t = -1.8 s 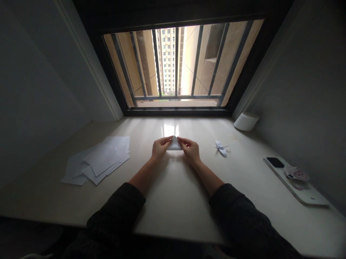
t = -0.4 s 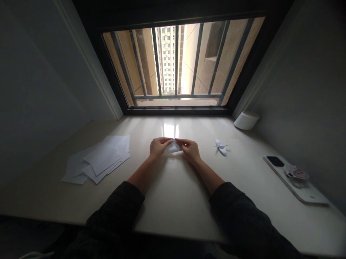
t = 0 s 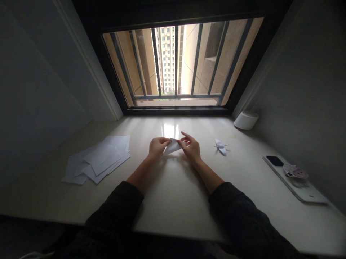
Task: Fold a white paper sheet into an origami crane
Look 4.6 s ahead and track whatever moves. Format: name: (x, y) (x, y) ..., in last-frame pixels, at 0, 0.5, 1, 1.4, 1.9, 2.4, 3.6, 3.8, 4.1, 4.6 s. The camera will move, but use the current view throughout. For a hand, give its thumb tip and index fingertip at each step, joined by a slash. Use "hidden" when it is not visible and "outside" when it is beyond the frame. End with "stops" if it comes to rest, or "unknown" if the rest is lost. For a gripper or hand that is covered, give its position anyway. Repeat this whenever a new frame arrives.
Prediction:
small folded white paper: (174, 146) (179, 139) (178, 139) (173, 137) (174, 138) (176, 136) (176, 138) (175, 137) (175, 139) (177, 133)
left hand: (172, 141)/(171, 140) (173, 139)/(172, 140) (171, 138)/(171, 141) (167, 136)/(168, 139) (168, 136)/(169, 138) (174, 140)/(176, 142) (171, 140)/(171, 145) (170, 139)/(170, 145) (169, 140)/(170, 143) (174, 139)/(173, 139)
right hand: (179, 141)/(182, 133) (175, 139)/(176, 139) (175, 141)/(175, 142) (175, 141)/(175, 143) (176, 142)/(178, 146) (178, 140)/(179, 142) (189, 134)/(190, 138) (193, 133)/(191, 136) (176, 143)/(180, 139) (180, 139)/(179, 143)

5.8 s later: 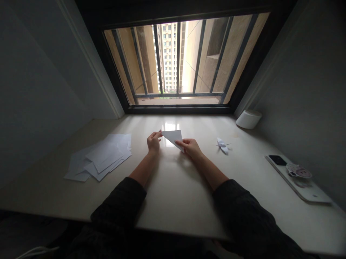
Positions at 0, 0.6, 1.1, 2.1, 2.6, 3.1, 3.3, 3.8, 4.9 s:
small folded white paper: (174, 137) (176, 133) (183, 130) (175, 131) (181, 131) (177, 136) (175, 137) (171, 137) (180, 132)
left hand: (161, 130)/(163, 135) (163, 132)/(165, 137) (163, 130)/(165, 134) (170, 132)/(173, 134) (170, 134)/(170, 136) (167, 135)/(166, 135) (165, 134)/(165, 129) (161, 134)/(162, 130) (167, 133)/(168, 134)
right hand: (176, 141)/(180, 148) (182, 136)/(183, 139) (188, 133)/(186, 134) (180, 138)/(179, 134) (191, 132)/(189, 135) (187, 136)/(191, 127) (185, 137)/(184, 133) (181, 139)/(182, 135) (192, 131)/(192, 136)

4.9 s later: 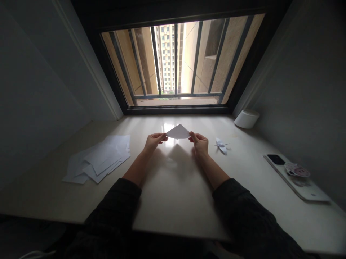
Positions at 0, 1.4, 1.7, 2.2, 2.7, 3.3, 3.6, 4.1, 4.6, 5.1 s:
small folded white paper: (178, 132) (176, 133) (176, 135) (175, 141) (175, 142) (176, 142) (176, 141) (175, 143) (175, 141) (180, 139)
left hand: (166, 133)/(167, 135) (169, 134)/(168, 131) (171, 136)/(170, 132) (174, 137)/(172, 133) (174, 138)/(173, 134) (174, 138)/(173, 135) (174, 138)/(172, 133) (174, 139)/(173, 137) (173, 136)/(173, 136) (174, 136)/(175, 136)
right hand: (190, 132)/(190, 136) (185, 135)/(185, 132) (184, 136)/(184, 133) (179, 138)/(179, 133) (180, 138)/(179, 134) (181, 138)/(180, 134) (181, 138)/(180, 134) (180, 139)/(178, 135) (182, 136)/(188, 128) (177, 138)/(177, 140)

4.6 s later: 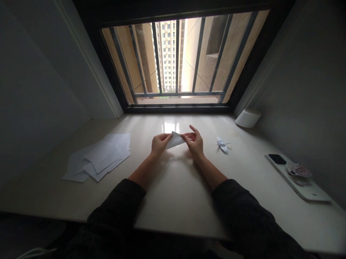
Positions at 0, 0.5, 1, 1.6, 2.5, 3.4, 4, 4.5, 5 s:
small folded white paper: (175, 140) (181, 138) (174, 136) (177, 135) (179, 135) (177, 134) (173, 133) (175, 131) (171, 134)
left hand: (173, 135)/(173, 135) (175, 135)/(175, 135) (170, 132)/(169, 133) (172, 133)/(172, 132) (179, 140)/(179, 142) (175, 139)/(175, 141) (170, 135)/(163, 128) (175, 137)/(175, 138) (161, 129)/(160, 131)
right hand: (182, 135)/(189, 127) (178, 137)/(177, 139) (177, 139)/(177, 141) (178, 138)/(180, 142) (191, 130)/(190, 135) (198, 130)/(191, 129) (179, 140)/(179, 142) (178, 139)/(177, 143) (173, 143)/(174, 148)

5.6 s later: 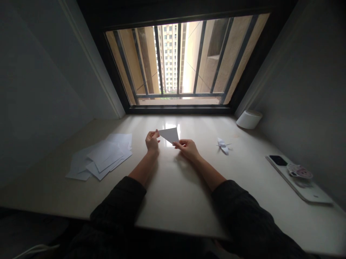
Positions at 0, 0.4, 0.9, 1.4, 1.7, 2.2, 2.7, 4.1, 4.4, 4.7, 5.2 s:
small folded white paper: (171, 135) (174, 132) (178, 129) (175, 131) (177, 130) (176, 133) (172, 131) (180, 132) (176, 138) stops
left hand: (157, 130)/(158, 135) (159, 130)/(161, 135) (153, 129)/(156, 132) (170, 135)/(169, 127) (172, 137)/(171, 128) (171, 135)/(170, 137) (164, 131)/(164, 132) (172, 135)/(170, 134) (176, 137)/(171, 128) (175, 137)/(173, 132) (174, 137)/(173, 133)
right hand: (174, 143)/(175, 147) (180, 138)/(180, 143) (186, 135)/(184, 138) (184, 136)/(183, 137) (184, 136)/(183, 135) (183, 139)/(182, 132) (186, 136)/(182, 135) (189, 133)/(192, 131) (183, 136)/(184, 132) stops

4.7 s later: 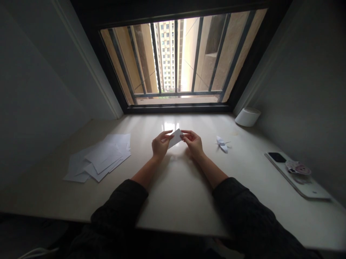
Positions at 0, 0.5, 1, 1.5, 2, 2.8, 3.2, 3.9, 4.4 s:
small folded white paper: (175, 138) (174, 138) (175, 137) (178, 136) (177, 136) (180, 133) (181, 132) stops
left hand: (174, 136)/(172, 131) (173, 136)/(172, 132) (173, 135)/(171, 132) (175, 135)/(173, 131) (172, 133)/(171, 131) (178, 136)/(176, 137) (179, 136)/(178, 139) (181, 137)/(180, 138) (181, 138)/(180, 138)
right hand: (182, 135)/(181, 131) (181, 135)/(181, 131) (179, 136)/(180, 131) (177, 138)/(176, 141) (176, 139)/(178, 143) (182, 135)/(180, 139) (183, 134)/(182, 137) stops

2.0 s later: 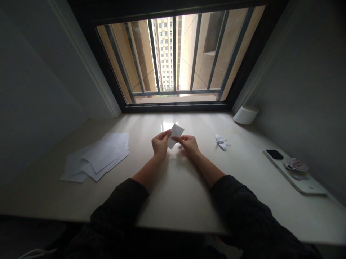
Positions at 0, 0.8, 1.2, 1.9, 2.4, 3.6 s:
small folded white paper: (175, 135) (178, 131) (179, 131) (179, 129) (179, 129) (175, 132)
left hand: (171, 132)/(169, 130) (176, 135)/(175, 136) (177, 135)/(176, 138) (179, 136)/(178, 137) (179, 136)/(178, 137) (173, 137)/(173, 139)
right hand: (174, 138)/(176, 142) (180, 134)/(179, 137) (181, 133)/(181, 135) (182, 132)/(181, 135) (182, 131)/(182, 135) (182, 132)/(181, 139)

